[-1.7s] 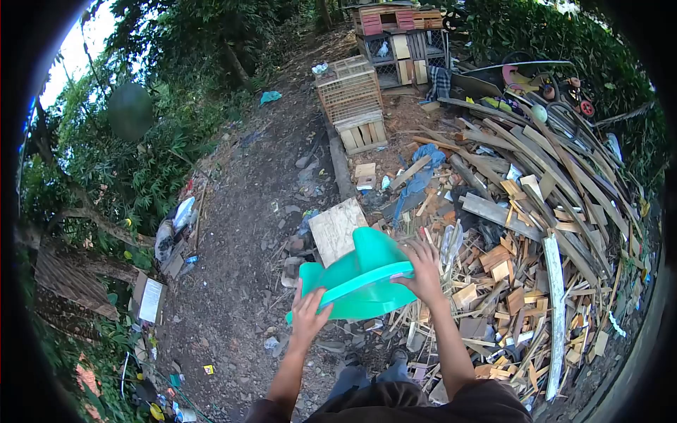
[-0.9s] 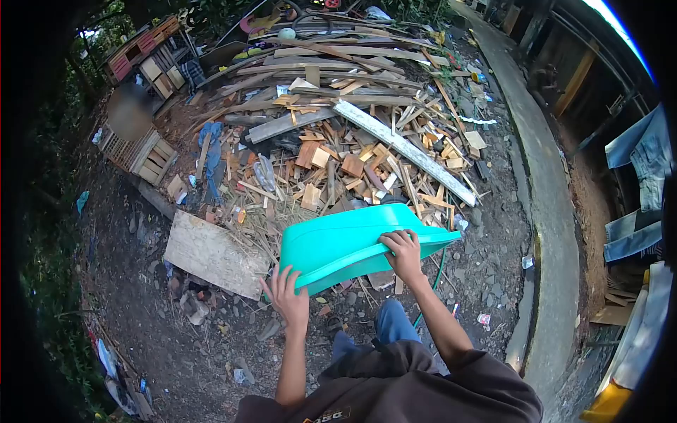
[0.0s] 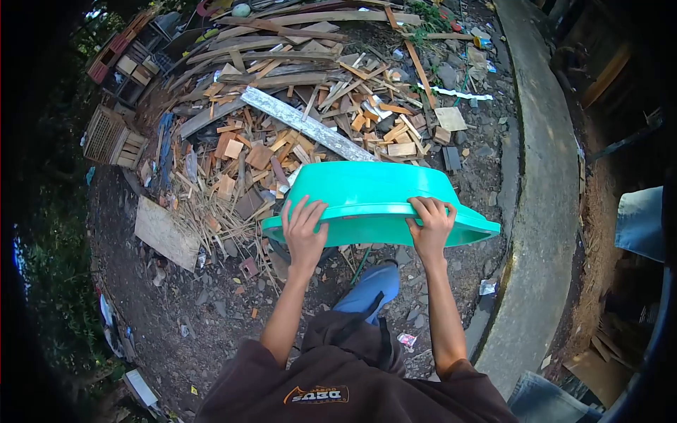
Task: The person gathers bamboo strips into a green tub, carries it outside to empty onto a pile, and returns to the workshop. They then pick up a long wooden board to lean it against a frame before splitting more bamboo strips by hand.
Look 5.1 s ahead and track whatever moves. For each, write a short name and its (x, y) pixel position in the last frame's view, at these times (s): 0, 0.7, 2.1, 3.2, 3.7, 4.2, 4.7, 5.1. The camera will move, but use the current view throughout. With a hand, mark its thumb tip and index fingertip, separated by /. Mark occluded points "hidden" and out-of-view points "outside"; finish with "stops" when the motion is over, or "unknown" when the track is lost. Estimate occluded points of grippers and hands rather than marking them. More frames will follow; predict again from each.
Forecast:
green plastic tub: (376, 205) (545, 144) (643, 219) (641, 317) (646, 317) (651, 309) (655, 289) (657, 275)
left hand: (323, 222)/(324, 207) (521, 144)/(526, 136) (638, 199)/(641, 198) (642, 304)/(644, 306) (648, 311)/(649, 312) (645, 305)/(646, 304) (650, 288)/(651, 287) (651, 280)/(651, 279)
right hand: (408, 219)/(411, 200) (555, 166)/(559, 155) (642, 233)/(646, 231) (641, 321)/(644, 320) (642, 326)/(645, 326) (647, 319)/(650, 316) unknown

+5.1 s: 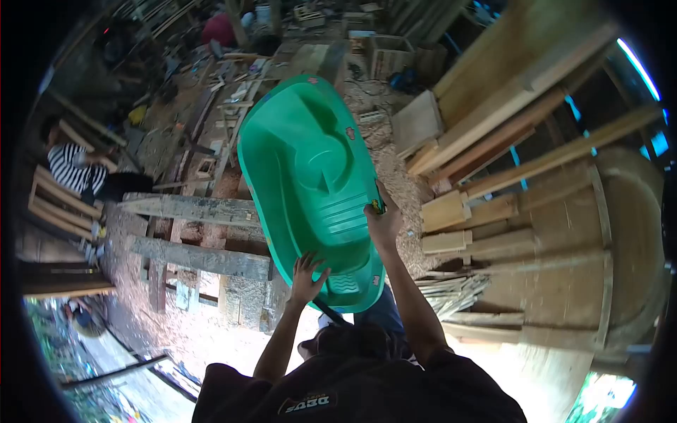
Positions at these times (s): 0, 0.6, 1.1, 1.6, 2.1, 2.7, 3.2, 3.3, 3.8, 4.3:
green plastic tub: (312, 190) (308, 180) (302, 158) (300, 159) (308, 176) (309, 159) (299, 140) (299, 140) (295, 140) (293, 139)
left hand: (328, 271)/(324, 262) (340, 249)/(333, 234) (336, 222)/(330, 211) (309, 233)/(303, 221) (295, 259)/(295, 247) (290, 235)/(291, 223) (286, 209)/(286, 199) (285, 207)/(285, 198) (277, 206)/(275, 193) (321, 219)/(323, 213)
right hand: (369, 208)/(379, 180) (344, 169)/(352, 152) (343, 216)/(332, 205) (335, 218)/(327, 208) (329, 253)/(322, 242) (327, 225)/(322, 212) (314, 195)/(311, 183) (313, 196)/(309, 184) (309, 196)/(307, 185) (352, 231)/(354, 222)

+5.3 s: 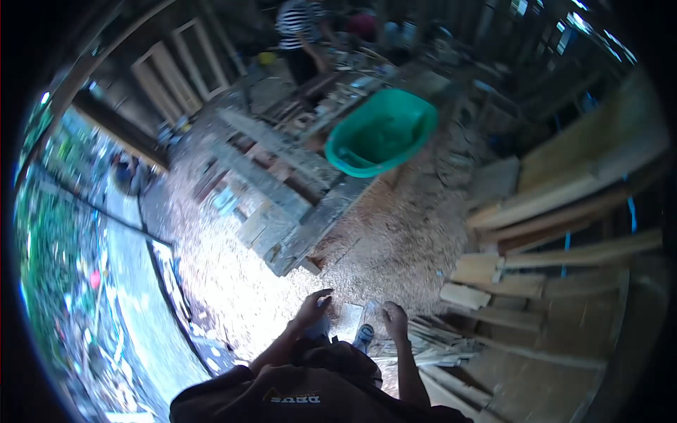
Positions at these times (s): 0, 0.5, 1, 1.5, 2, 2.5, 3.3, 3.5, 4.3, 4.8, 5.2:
left hand: (331, 298)/(332, 291) (239, 285)/(241, 281) (172, 245)/(175, 243) (154, 186)/(156, 184) (157, 151)/(160, 151) (164, 115)/(167, 114) (186, 78)/(188, 78) (194, 74)/(197, 73) (220, 84)/(225, 81) (236, 95)/(240, 92) (236, 95)/(241, 89)
right hand: (382, 310)/(387, 302) (279, 283)/(280, 275) (187, 232)/(189, 226) (173, 177)/(174, 173) (171, 138)/(172, 135) (169, 113)/(172, 111) (195, 75)/(198, 73) (203, 73)/(206, 71) (226, 90)/(231, 88) (242, 112)/(247, 107) (239, 98)/(242, 92)

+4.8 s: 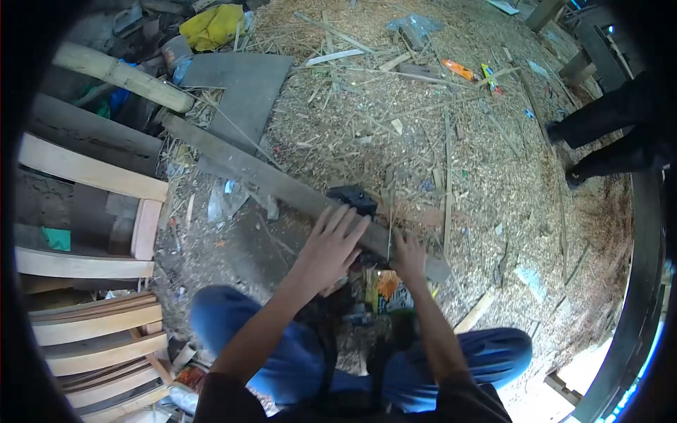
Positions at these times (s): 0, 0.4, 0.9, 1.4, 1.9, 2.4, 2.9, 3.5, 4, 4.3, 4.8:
long weathered wooden board: (301, 198) (321, 189) (313, 198) (287, 211) (254, 262) (243, 285) (253, 299) (258, 243) (228, 208) (221, 193) (277, 175)
left hand: (359, 249)/(367, 218) (347, 245)/(364, 198) (347, 236)/(368, 206) (322, 256)/(334, 224) (289, 319)/(248, 305) (252, 377)/(220, 357) (264, 404)/(230, 380) (278, 354)/(234, 326) (251, 309)/(208, 271) (225, 279)/(189, 238) (243, 257)/(240, 238)
right hand: (392, 266)/(398, 234) (413, 255)/(413, 219) (400, 260)/(413, 227) (381, 263)/(393, 257) (302, 358)/(314, 336) (239, 349)/(232, 326) (228, 361)/(224, 336) (248, 322)/(253, 292) (281, 269)/(280, 240) (295, 248)/(293, 221) (248, 251)/(265, 243)

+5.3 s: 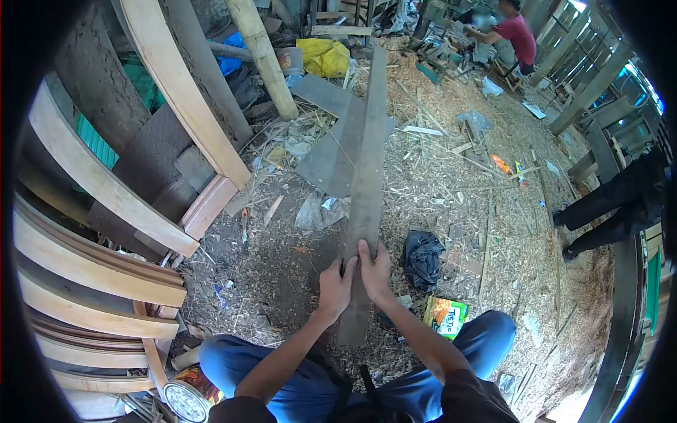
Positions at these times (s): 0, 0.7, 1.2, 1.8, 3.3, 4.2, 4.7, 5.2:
long weathered wooden board: (367, 196) (383, 183) outside hidden hidden hidden outside outside
left hand: (355, 259)/(347, 267) (374, 251)/(365, 248) outside unknown
right hand: (362, 242)/(363, 241) (378, 228)/(380, 230) (521, 70)/(513, 79) unknown

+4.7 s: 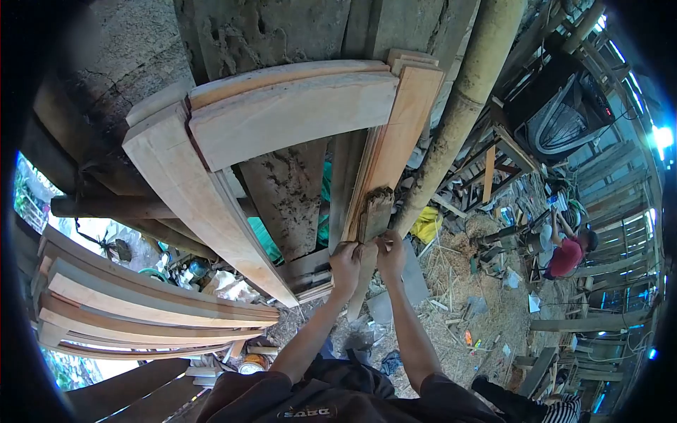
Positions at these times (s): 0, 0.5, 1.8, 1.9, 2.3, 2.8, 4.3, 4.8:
long weathered wooden board: (369, 241) (366, 245) (374, 279) stops
left hand: (360, 248)/(354, 242) (364, 254)/(357, 244) (433, 407)/(432, 402) (429, 401)/(428, 397) (449, 364)/(447, 361) (466, 344)/(464, 339) (442, 309)/(449, 299) (447, 307)/(455, 296)
right hand: (376, 238)/(383, 234) (375, 243)/(378, 242) (436, 417)/(439, 412) (436, 412)/(440, 407) (454, 391)/(459, 385) (479, 368)/(482, 362) (448, 317)/(454, 306) (460, 315)/(464, 308)

